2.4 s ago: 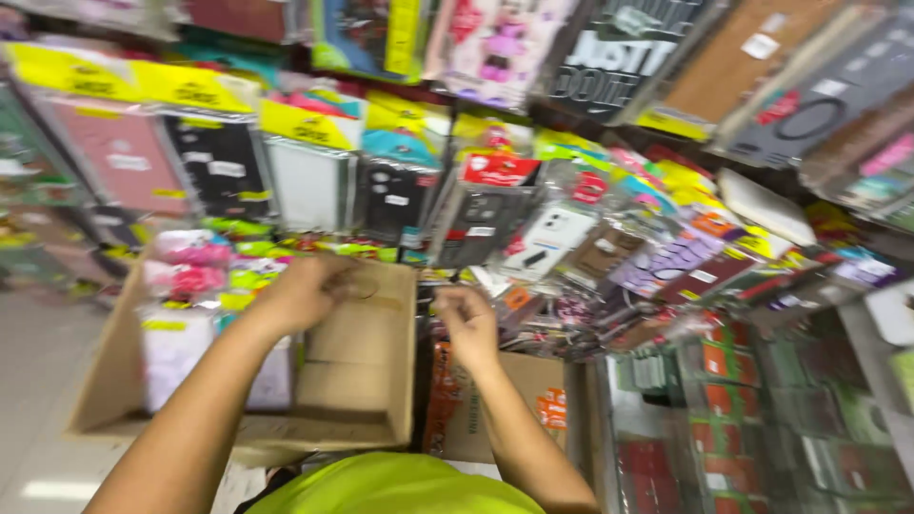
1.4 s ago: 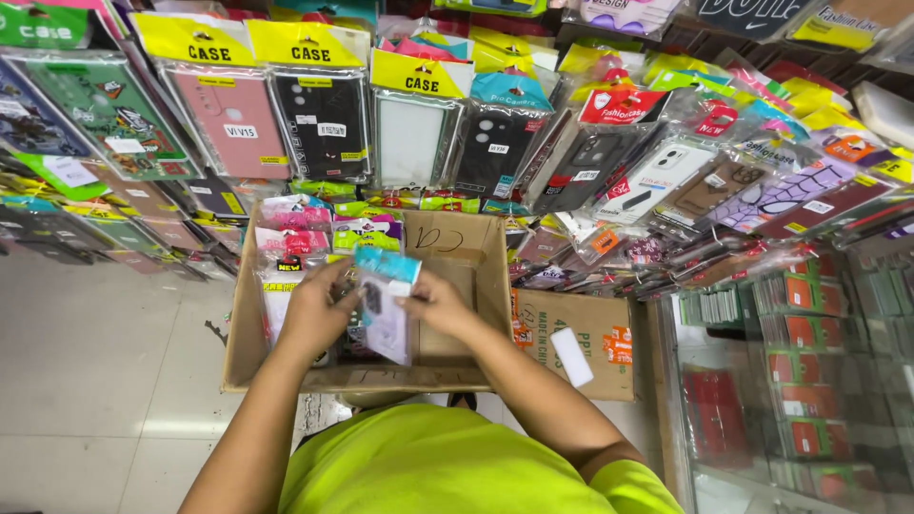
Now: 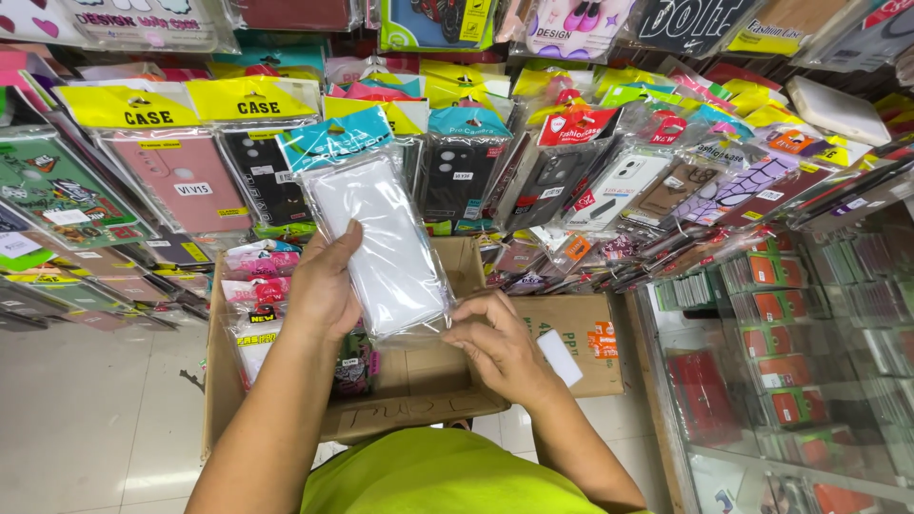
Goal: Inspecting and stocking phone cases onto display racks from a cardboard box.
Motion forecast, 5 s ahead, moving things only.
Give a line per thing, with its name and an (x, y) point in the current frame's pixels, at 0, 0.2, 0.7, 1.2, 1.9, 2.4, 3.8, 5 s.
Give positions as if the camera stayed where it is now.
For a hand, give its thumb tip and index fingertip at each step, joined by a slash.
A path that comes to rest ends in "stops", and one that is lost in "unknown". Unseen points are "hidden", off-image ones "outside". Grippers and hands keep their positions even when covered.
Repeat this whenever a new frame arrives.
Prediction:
clear phone case with white insert: (380, 246) (391, 249) (411, 248) (439, 289) (521, 311) (453, 267) (454, 281) (446, 277)
clear plastic sleeve with teal header: (368, 226) (379, 226) (389, 227) (360, 236) (316, 191) (418, 231) (438, 242) (421, 239)
left hand: (359, 226)/(366, 203) (374, 233)/(380, 207) (392, 257)/(394, 226) (258, 216)/(291, 187) (340, 238)/(354, 212) (439, 291)/(447, 273) (437, 297)/(437, 295) (430, 298)/(424, 272)
right hand: (454, 342)/(448, 335) (451, 340)/(445, 318) (469, 314)/(469, 303) (501, 330)/(489, 314) (561, 348)/(563, 341) (485, 315)/(494, 301) (530, 305)/(537, 291) (476, 315)/(498, 284)

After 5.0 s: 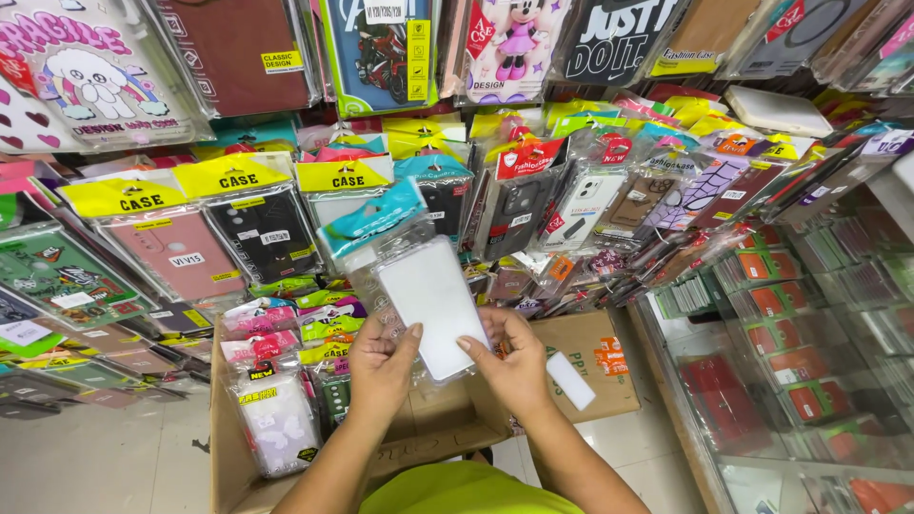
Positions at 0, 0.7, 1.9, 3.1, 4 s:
clear phone case with white insert: (431, 307) (437, 305) (440, 315) (466, 322) (489, 373)
clear plastic sleeve with teal header: (404, 274) (418, 277) (426, 280) (394, 267) (406, 223)
left hand: (419, 328)/(411, 305) (416, 324)/(429, 306) (413, 342)/(434, 320) (443, 360)/(445, 319) (424, 328)/(428, 317)
right hand: (464, 340)/(482, 308) (446, 358)/(451, 359) (446, 370)/(453, 357) (491, 336)/(483, 335) (522, 386)/(516, 369)

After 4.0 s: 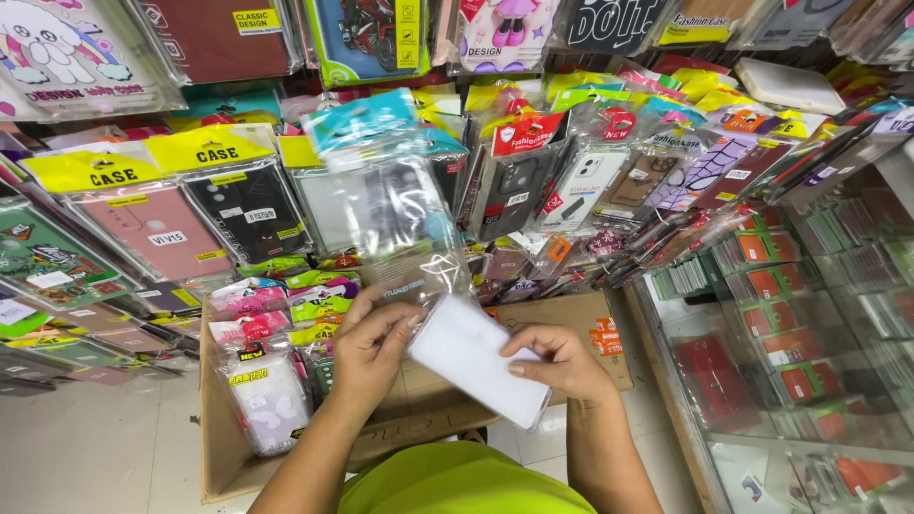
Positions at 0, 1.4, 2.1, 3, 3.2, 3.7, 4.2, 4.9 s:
clear phone case with white insert: (480, 360) (458, 346) (460, 318) (444, 275) (434, 277) (441, 271) (436, 271) (452, 301)
clear plastic sleeve with teal header: (391, 207) (362, 235) (427, 253) (442, 261) (433, 271) (438, 255) (436, 255) (453, 287)
left hand: (412, 317)/(415, 305) (417, 345)/(413, 278) (448, 366)/(461, 306) (430, 384)/(458, 323) (411, 384)/(444, 317) (435, 342)/(433, 319) (438, 339)/(426, 307) (430, 363)/(434, 331)
right hand: (514, 373)/(508, 355) (486, 359)/(499, 325) (485, 335)/(507, 299) (474, 371)/(480, 318) (468, 391)/(467, 328) (474, 332)/(481, 325) (466, 340)/(478, 316) (462, 350)/(451, 323)

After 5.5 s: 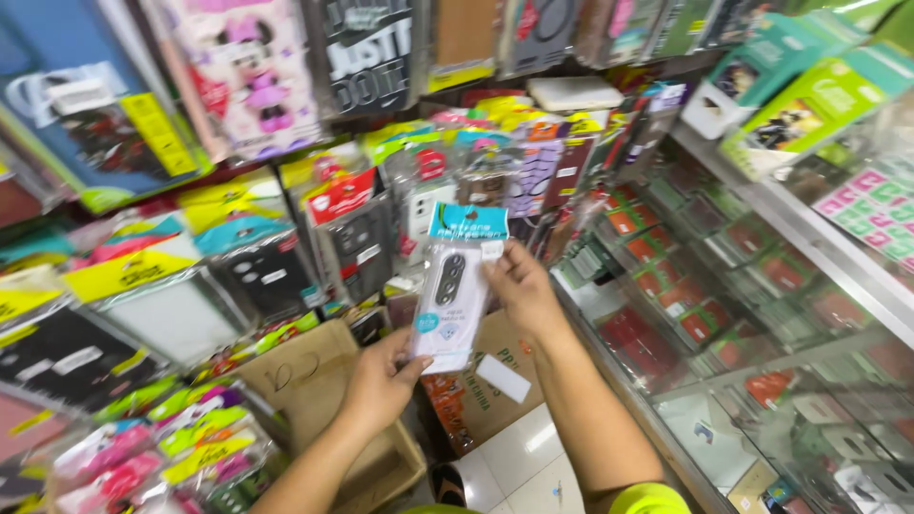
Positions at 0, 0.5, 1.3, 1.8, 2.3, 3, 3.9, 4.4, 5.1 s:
clear phone case with white insert: (451, 303) (623, 95) outside outside outside hidden hidden hidden hidden
clear plastic sleeve with teal header: (456, 287) (630, 73) outside outside outside hidden hidden hidden hidden
green patterned phone case: (202, 509) (202, 509) (202, 509) (202, 509) (202, 509) (202, 509) outside (189, 490) (101, 489)
clear plastic sleeve with purple tag: (197, 502) (197, 502) (197, 502) (197, 502) (197, 502) (197, 502) outside (179, 473) (63, 485)
left hand: (428, 361)/(430, 333) (596, 167)/(592, 137) (681, 38)/outside (663, 49)/outside (626, 86)/(625, 37) (359, 394)/(355, 390) (194, 506)/(188, 490) (225, 488)/(208, 457) (285, 470)/(215, 427)
right hand: (485, 270)/(483, 247) (668, 52)/(687, 36) outside outside outside (356, 360)/(347, 358) outside/(276, 500) (290, 416)/(286, 410) (275, 454)/(259, 424)

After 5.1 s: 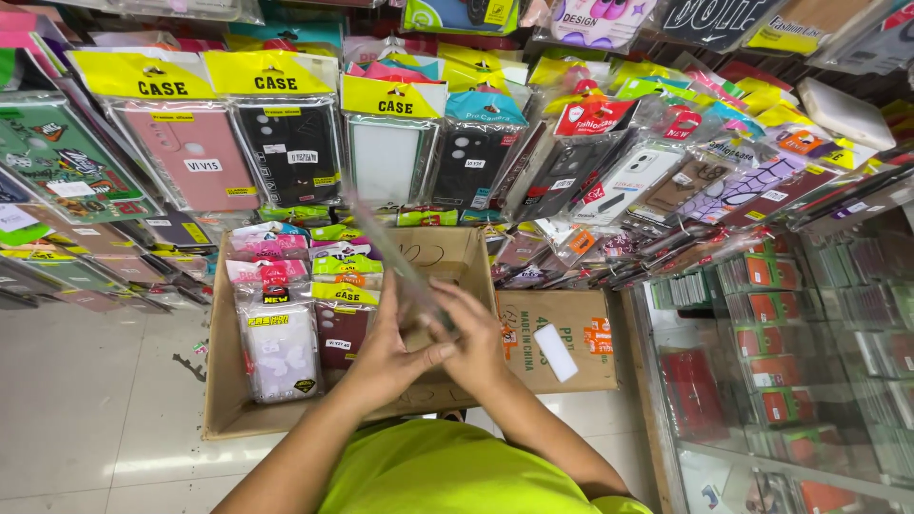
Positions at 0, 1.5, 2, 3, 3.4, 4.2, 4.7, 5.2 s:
green patterned phone case: (414, 286) (430, 248) (458, 250) (495, 295) (498, 298) (517, 326) (501, 263) (520, 274)
clear plastic sleeve with purple tag: (403, 268) (416, 231) (444, 236) (470, 231) (461, 230) (371, 199) (471, 257) (478, 271)
left hand: (440, 338)/(397, 272) (433, 282)/(446, 280) (430, 259)/(443, 255) (421, 228)/(446, 209) (420, 236)/(440, 217) (342, 214)/(364, 195) (471, 287)/(477, 280) (488, 306)/(491, 299)
right hand: (429, 319)/(432, 289) (471, 316)/(480, 307) (507, 306)/(523, 298) (534, 336)/(541, 313) (540, 342)/(545, 315) (573, 355)/(576, 337) (535, 315)/(542, 305) (501, 329)/(539, 282)

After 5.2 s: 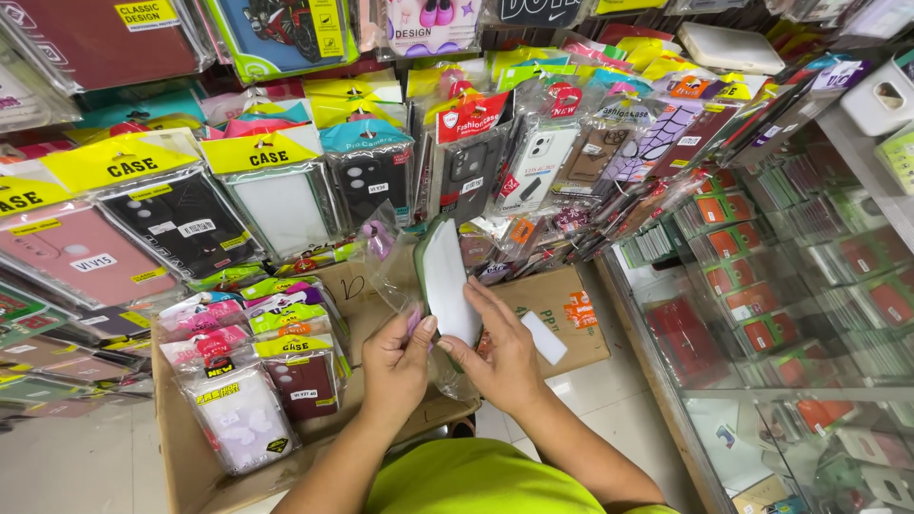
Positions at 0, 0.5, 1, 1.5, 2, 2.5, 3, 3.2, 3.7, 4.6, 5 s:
green patterned phone case: (446, 286) (433, 296) (440, 285) (476, 281) (500, 273) (422, 289) (465, 289) (509, 269) (455, 313) (534, 306) (499, 357)
clear plastic sleeve with purple tag: (407, 293) (393, 299) (424, 295) (406, 301) (353, 285) (404, 268) (385, 265) (380, 270) (391, 262) (399, 257) (411, 247)
white paper card: (451, 286) (502, 279) (447, 284) hidden hidden hidden hidden hidden hidden hidden hidden
left hand: (431, 322)/(434, 313) (412, 314)/(416, 311) (445, 326)/(441, 315) (422, 321)/(434, 310) (359, 302)/(296, 264) (437, 329)/(442, 314) (382, 316)/(402, 291) (390, 319)/(376, 274) (423, 321)/(406, 276) (408, 321)/(410, 308) (424, 323)/(422, 312)
right hand: (445, 343)/(470, 287) (528, 304)/(510, 298) (449, 355)/(460, 299) (492, 310)/(486, 290) (517, 302)/(510, 279) (446, 356)/(440, 328) (503, 319)/(509, 301) (528, 302)/(535, 274) (489, 321)/(476, 326) (565, 325)/(573, 296) (532, 362)/(525, 329)

